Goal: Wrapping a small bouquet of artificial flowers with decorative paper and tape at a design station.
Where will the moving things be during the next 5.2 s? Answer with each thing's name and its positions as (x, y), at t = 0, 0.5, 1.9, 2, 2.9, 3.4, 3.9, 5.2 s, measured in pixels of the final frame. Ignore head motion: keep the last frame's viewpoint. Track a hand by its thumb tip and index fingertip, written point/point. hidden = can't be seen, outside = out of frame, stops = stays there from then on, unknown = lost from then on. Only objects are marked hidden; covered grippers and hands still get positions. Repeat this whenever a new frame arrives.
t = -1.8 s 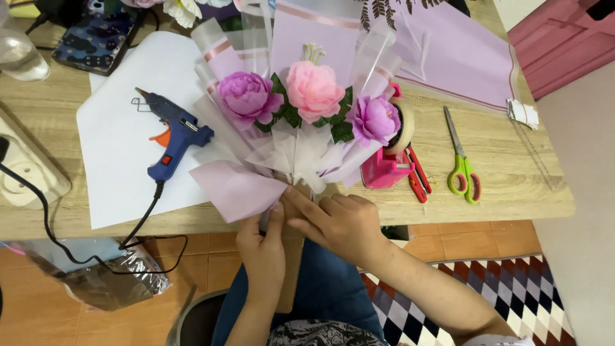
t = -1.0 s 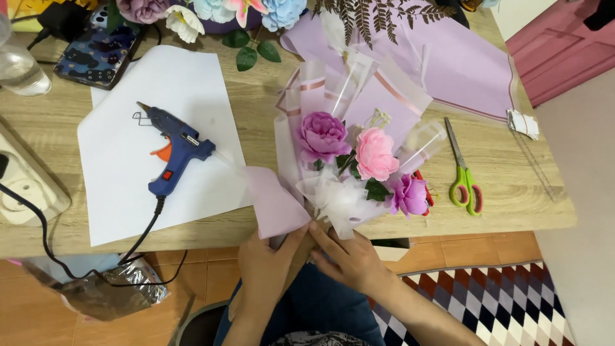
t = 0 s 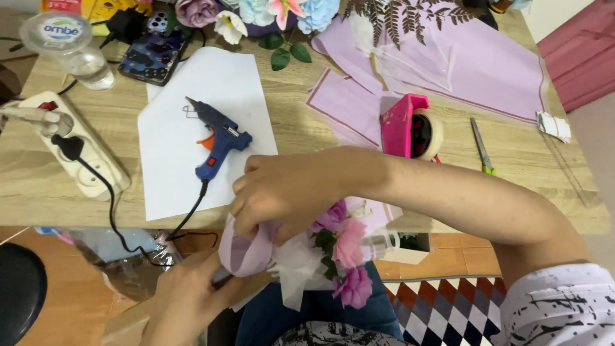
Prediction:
wrapped bouquet of pink and purple flowers: (327, 245) (331, 272) (343, 257) (344, 258) (291, 256) (357, 181) (389, 175) (394, 178)
folded lilac wrapping paper piece: (246, 250) (277, 255) (304, 244) (305, 241) (219, 263) (266, 221) (311, 205) (312, 211)
left hand: (247, 277)/(237, 258) (265, 280)/(259, 264) (292, 271)/(287, 251) (296, 269)/(289, 251) (242, 306)/(231, 281) (307, 249)/(303, 255) (348, 226)/(341, 214) (316, 241)/(318, 250)
right hand: (280, 234)/(270, 239) (305, 251)/(303, 255) (305, 220)/(293, 198) (305, 237)/(287, 199) (353, 340)/(343, 332) (312, 265)/(316, 230) (352, 223)/(351, 209) (355, 218)/(363, 199)

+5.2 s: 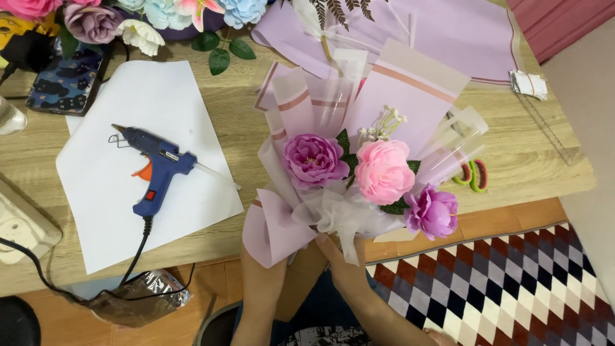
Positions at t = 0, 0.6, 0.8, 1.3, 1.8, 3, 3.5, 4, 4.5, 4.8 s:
wrapped bouquet of pink and purple flowers: (357, 181) (361, 176) (365, 174) (348, 170) (344, 175) (320, 191) (325, 182) (280, 201) (265, 199) (268, 167)
folded lilac wrapping paper piece: (274, 231) (288, 218) (290, 221) (280, 228) (274, 232) (240, 238) (241, 247) (270, 261) (185, 248) (210, 218)
left hand: (283, 262)/(285, 273) (310, 226)/(303, 205) (309, 230)/(304, 212) (300, 240)/(295, 234) (292, 239)/(286, 232) (255, 259)/(247, 257) (269, 276)/(253, 267) (263, 280)/(246, 268) (221, 280)/(213, 275) (246, 244)/(236, 241)
right hand: (320, 232)/(330, 206) (323, 231)/(329, 213) (324, 232)/(329, 215) (315, 234)/(322, 212) (311, 235)/(313, 217) (319, 339)/(312, 285) (214, 262)/(240, 268) (265, 238)/(291, 258) (471, 157)/(464, 151) (399, 150)/(393, 162)

